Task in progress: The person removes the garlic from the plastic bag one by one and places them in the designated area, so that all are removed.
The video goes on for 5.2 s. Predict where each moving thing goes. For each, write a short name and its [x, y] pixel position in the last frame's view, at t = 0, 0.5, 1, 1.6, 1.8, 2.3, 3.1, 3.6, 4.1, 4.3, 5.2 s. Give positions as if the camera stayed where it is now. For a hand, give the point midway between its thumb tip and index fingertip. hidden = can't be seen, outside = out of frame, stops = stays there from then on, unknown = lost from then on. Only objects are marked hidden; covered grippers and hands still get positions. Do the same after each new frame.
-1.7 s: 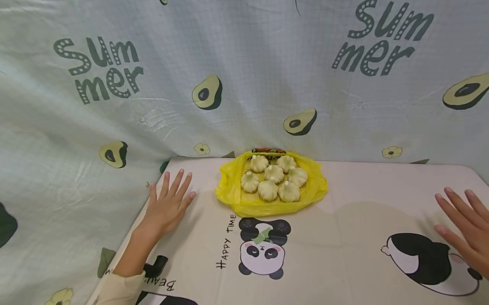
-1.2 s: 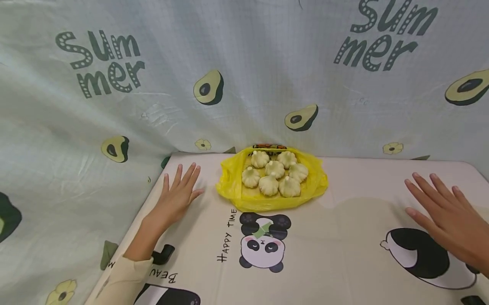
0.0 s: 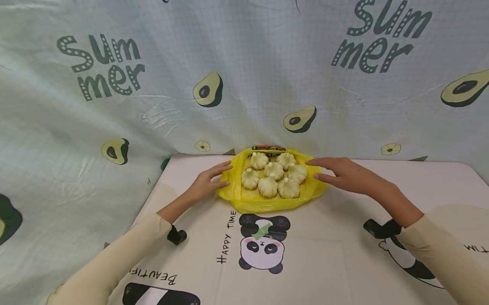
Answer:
white garlic bulb: [298, 173] [298, 173] [298, 173] [298, 174] [299, 176] [300, 176] [305, 176] [313, 178] [323, 179] [328, 179] [342, 173]
left hand: [228, 174] [228, 178] [229, 182] stops
right hand: [308, 171] [291, 165] [287, 165] [287, 169] [289, 169] [290, 169] [298, 168] [307, 170] [319, 171] [324, 170] [340, 165]

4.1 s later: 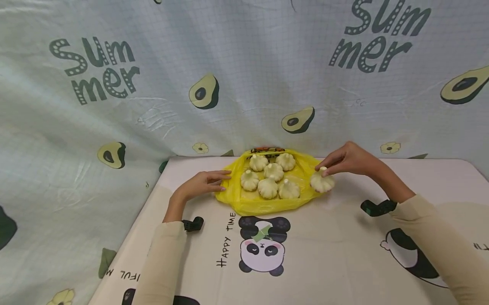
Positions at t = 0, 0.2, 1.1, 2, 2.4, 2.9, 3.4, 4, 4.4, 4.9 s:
white garlic bulb: [322, 180] [328, 180] [341, 174] [350, 169] [347, 171] [345, 169] [342, 167] stops
right hand: [318, 172] [323, 171] [339, 165] [347, 160] [343, 161] [340, 160] [339, 158] stops

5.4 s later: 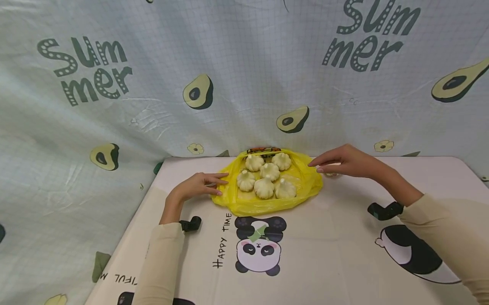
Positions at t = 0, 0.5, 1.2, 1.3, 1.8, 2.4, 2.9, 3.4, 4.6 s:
white garlic bulb: [285, 189] [285, 189] [285, 189] [285, 189] [285, 189] [286, 190] [288, 189] [298, 185] [323, 184]
right hand: [311, 169] [294, 176] [280, 177] [279, 178] [276, 181] [278, 184] [279, 183] [292, 177] [319, 174]

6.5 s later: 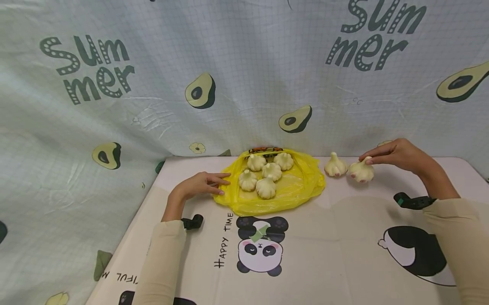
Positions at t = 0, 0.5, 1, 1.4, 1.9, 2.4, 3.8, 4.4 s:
white garlic bulb: [361, 170] [362, 168] [361, 165] [362, 164] [362, 164] [357, 160] [358, 170] [358, 170]
right hand: [361, 161] [362, 159] [360, 156] [360, 155] [358, 154] [354, 151] [355, 154] [346, 157]

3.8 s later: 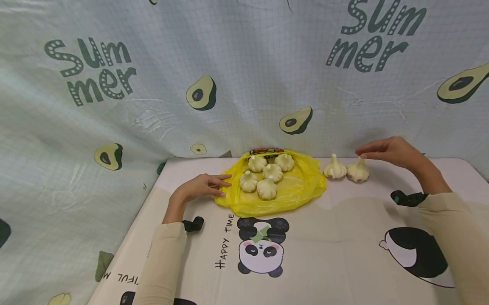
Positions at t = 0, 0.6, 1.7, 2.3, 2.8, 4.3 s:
right hand: [355, 155] [346, 158] [319, 159] [306, 159] [290, 155] [277, 159]

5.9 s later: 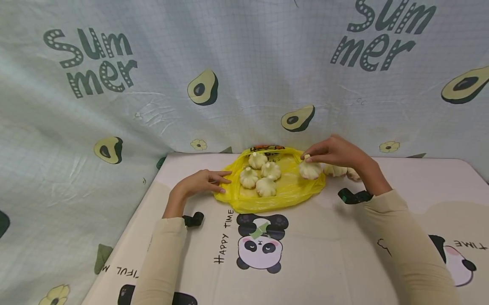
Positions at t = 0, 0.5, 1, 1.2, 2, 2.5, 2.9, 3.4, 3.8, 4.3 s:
white garlic bulb: [310, 169] [321, 170] [333, 171] [337, 172] [348, 182] [360, 185] [371, 183] [379, 181] [385, 180] [388, 174]
right hand: [303, 161] [314, 164] [327, 164] [332, 166] [344, 176] [357, 177] [369, 175] [377, 174] [383, 171] [387, 165]

